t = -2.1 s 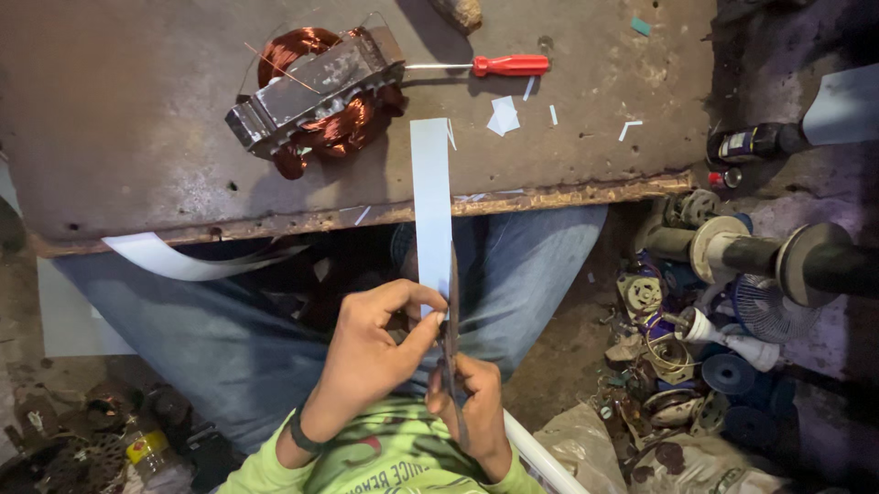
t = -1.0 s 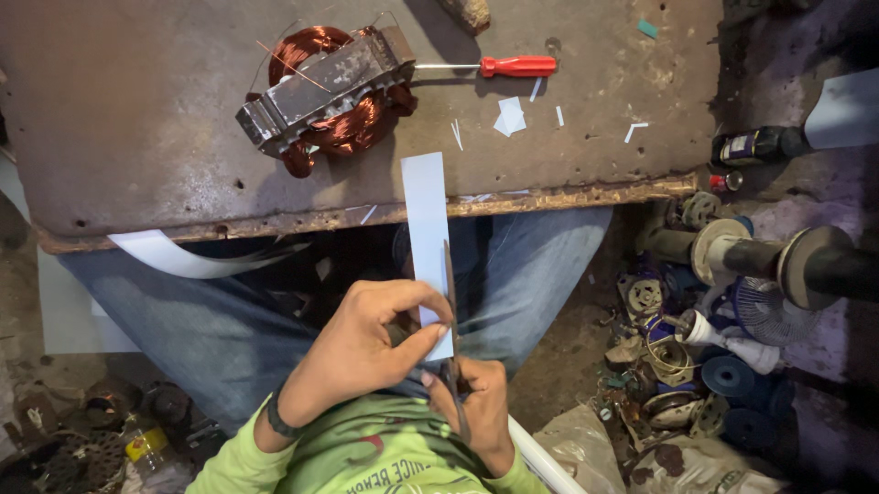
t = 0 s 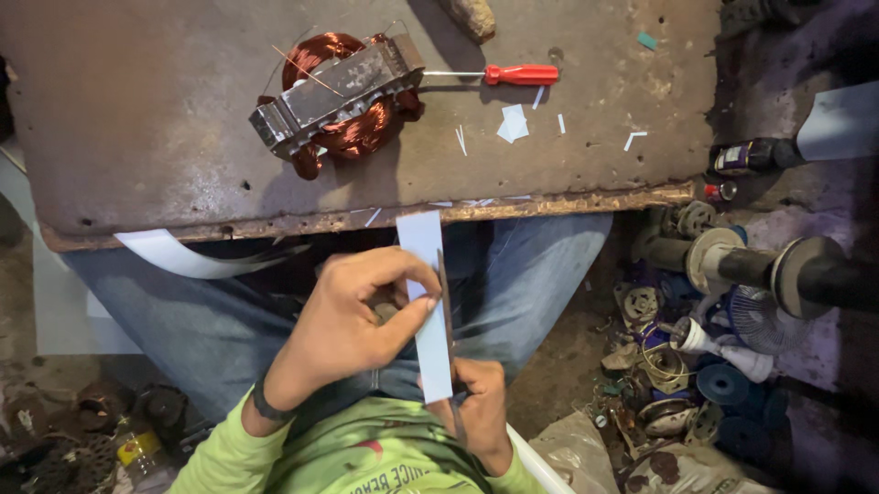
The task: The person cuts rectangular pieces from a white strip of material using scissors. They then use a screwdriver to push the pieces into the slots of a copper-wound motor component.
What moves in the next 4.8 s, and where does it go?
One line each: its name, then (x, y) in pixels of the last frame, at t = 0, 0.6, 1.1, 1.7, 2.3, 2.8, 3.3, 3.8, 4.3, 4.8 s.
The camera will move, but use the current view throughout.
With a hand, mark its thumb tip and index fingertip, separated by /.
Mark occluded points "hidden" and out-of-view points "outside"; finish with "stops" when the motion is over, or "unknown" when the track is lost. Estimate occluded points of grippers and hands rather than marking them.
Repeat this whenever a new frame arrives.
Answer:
large metal scissors: (450, 346) (475, 325) (553, 273) (428, 332) (418, 339) (467, 318) (471, 279) (468, 272) (478, 278) (467, 275)
short white insulation strip: (429, 306) (408, 348) (348, 354) (274, 301) (286, 304) (348, 241) (378, 204) (390, 199) (380, 207) (398, 199)
left hand: (426, 302)/(428, 290) (417, 346)/(424, 338) (414, 344)/(432, 276) (387, 244)/(381, 221) (392, 256)/(388, 239) (438, 205)/(430, 186) (469, 179)/(466, 160) (460, 178)/(454, 159) (454, 167)/(460, 153) (464, 176)/(455, 156)
right hand: (423, 382)/(429, 386) (436, 356)/(440, 362) (467, 315)/(470, 309) (411, 388)/(423, 380) (398, 394)/(426, 390) (438, 376)/(455, 365) (445, 331)/(468, 329) (451, 328)/(478, 327) (458, 331)/(477, 329) (444, 330)/(471, 326)

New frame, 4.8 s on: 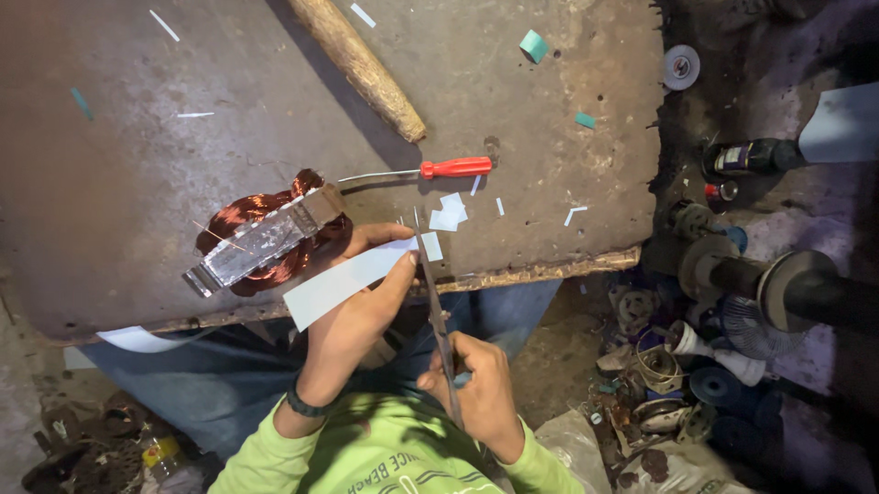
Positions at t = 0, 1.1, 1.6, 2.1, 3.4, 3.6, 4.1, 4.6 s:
short white insulation strip: (357, 273) (367, 266) (366, 262) (363, 266) (383, 259) (377, 258) (385, 256) (383, 254)
right hand: (415, 378)/(442, 371) (416, 377)/(439, 368) (419, 365)/(450, 367) (420, 373)/(444, 363) (413, 368)/(441, 359) (417, 363)/(448, 364) (417, 374)/(445, 363) (426, 358)/(450, 364)

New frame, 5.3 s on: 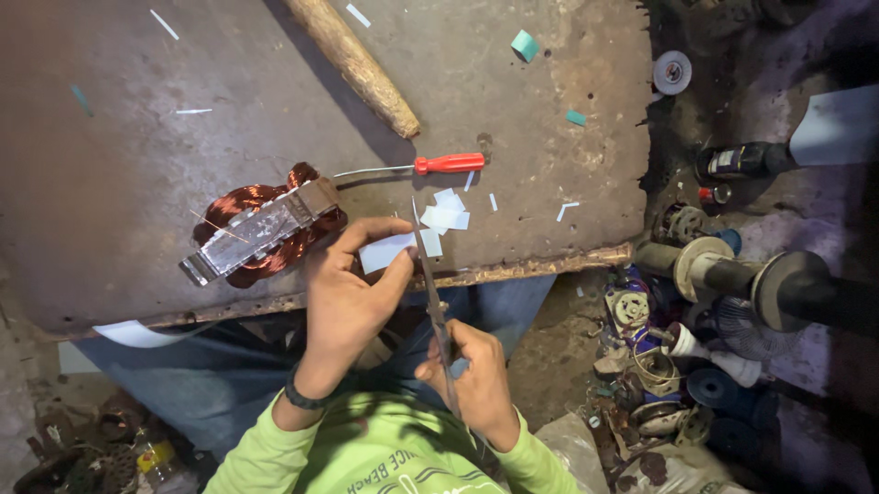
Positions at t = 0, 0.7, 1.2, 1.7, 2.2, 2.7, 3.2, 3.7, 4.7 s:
short white insulation strip: (394, 250) (401, 242) (397, 242) (408, 241) (405, 237) (405, 235) (419, 236) (414, 228) (427, 242)
left hand: (411, 252)/(407, 232) (411, 245)/(403, 225) (407, 249)/(402, 224) (408, 245)/(407, 223) (407, 250)/(406, 225) (409, 246)/(406, 221) (410, 239)/(406, 223) (408, 243)/(405, 215) (422, 242)/(406, 231)

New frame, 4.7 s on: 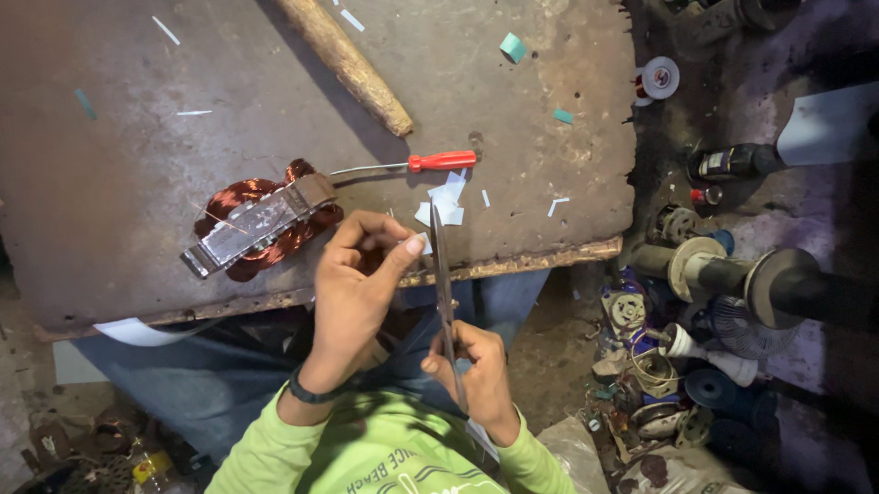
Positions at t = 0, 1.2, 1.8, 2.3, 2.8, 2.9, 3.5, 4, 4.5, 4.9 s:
large metal scissors: (446, 309) (436, 320) (456, 315) (484, 298) (496, 139) (498, 122) (585, 135) (516, 125) (543, 112) (428, 35)
short white insulation strip: (424, 243) (417, 235) (424, 210) hidden hidden hidden hidden hidden hidden hidden
long curved white insulation strip: (158, 336) (158, 336) (158, 336) (158, 336) (158, 336) (158, 336) (213, 334) (211, 382) (205, 420) (135, 465)
left hand: (419, 242)/(404, 232) (417, 247)/(416, 225) (422, 217)/(419, 197) (402, 347)/(399, 339) (285, 336)/(256, 309) (291, 324)/(255, 297) (269, 293)/(293, 288) (310, 343)/(313, 323) (292, 413)/(298, 403) (246, 422)/(244, 417)
right hand: (418, 358)/(439, 358) (410, 371)/(432, 371) (436, 361)/(437, 367) (444, 329)/(463, 338) (441, 196)/(517, 194) (447, 181)/(518, 178) (521, 172)/(544, 179) (498, 173)/(539, 170) (509, 168)/(542, 166) (427, 119)/(470, 93)

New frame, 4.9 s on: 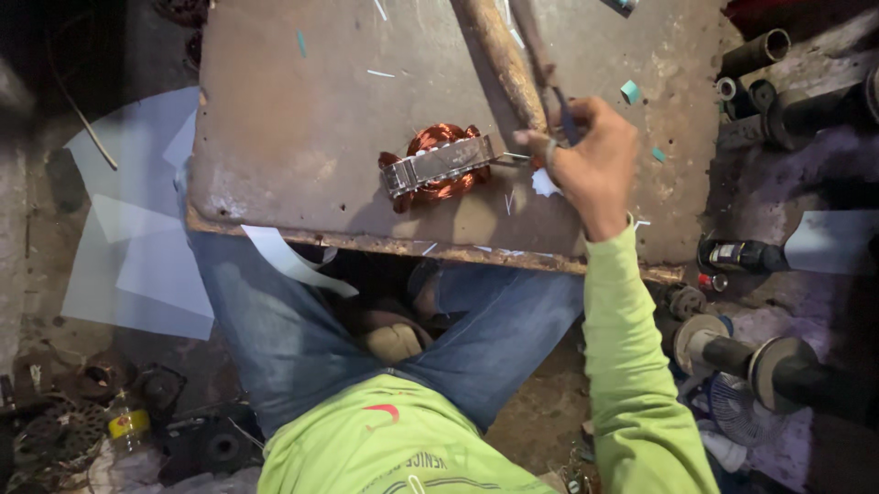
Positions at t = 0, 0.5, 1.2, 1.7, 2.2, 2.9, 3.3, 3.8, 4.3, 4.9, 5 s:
large metal scissors: (547, 71) (638, 22) (527, 296) (456, 352) (456, 356) (490, 312) (489, 304) (517, 310) (537, 300) (525, 298) (516, 308)
long curved white insulation strip: (298, 313) (313, 247) (381, 292) (387, 283) (399, 279) (503, 215) (507, 200) (393, 252) (352, 125) (279, 242) (261, 271)
copper-wound motor stator: (437, 165) (437, 165) (437, 165) (437, 165) (437, 165) (437, 165) (437, 165) (437, 165) (409, 177) (349, 159) (349, 159)
wooden mallet handle: (505, 62) (466, 40) stops
left hand: (288, 366)/(286, 362) (352, 270)/(332, 256) (451, 285)/(448, 268) (444, 280)/(443, 265) (448, 283)/(447, 267) (486, 239)/(483, 225) (486, 234)/(483, 219) (320, 195)/(309, 167) (326, 120)/(343, 110) (211, 142)/(219, 134) (214, 211)/(200, 215)
right hand: (526, 134)/(564, 123) (563, 63)/(580, 75) (476, 326)/(499, 314) (438, 398)/(461, 392) (436, 400)/(459, 408) (472, 355)/(491, 356) (469, 346)/(493, 353) (483, 341)/(502, 351) (498, 327)/(503, 338) (492, 325)/(499, 339) (485, 334)/(499, 344)

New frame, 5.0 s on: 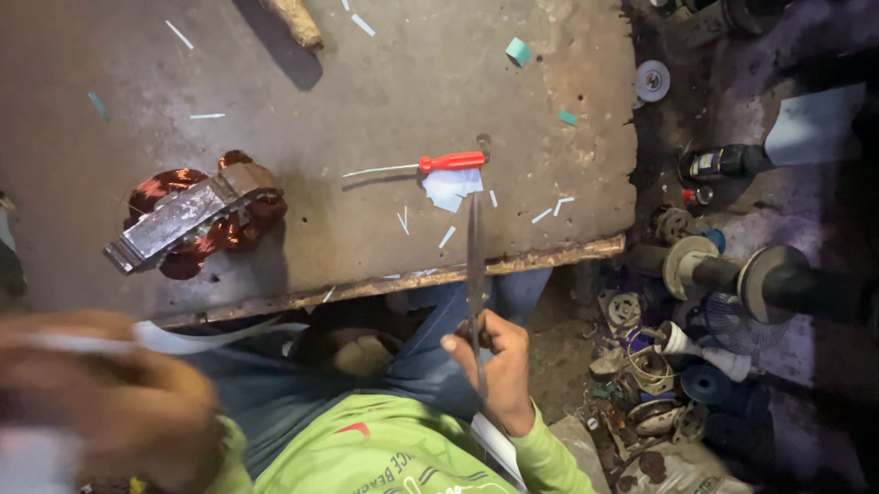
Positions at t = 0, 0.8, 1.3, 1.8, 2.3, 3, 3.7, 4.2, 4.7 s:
large metal scissors: (477, 298) (439, 296) (440, 298) (445, 301) (440, 295) (433, 295) (433, 293) stops
long curved white insulation strip: (41, 446) (282, 272) (279, 268) (282, 264) (291, 260) (297, 257) (307, 243) (302, 241) (315, 240)
left hand: (51, 330)/(44, 335) (412, 226)/(413, 207) (413, 224)/(414, 207) (407, 218)/(404, 200) (414, 226)/(413, 211) (409, 227)/(404, 210) (403, 219)/(396, 202) (395, 215)/(399, 198) (404, 222)/(401, 206)
right hand: (447, 335)/(465, 340) (420, 347)/(447, 346) (423, 345)/(455, 353) (430, 353)/(450, 345) (423, 346)/(453, 351) (415, 350)/(438, 343) (417, 349)/(440, 340) (420, 338)/(433, 348) (406, 345)/(436, 337)

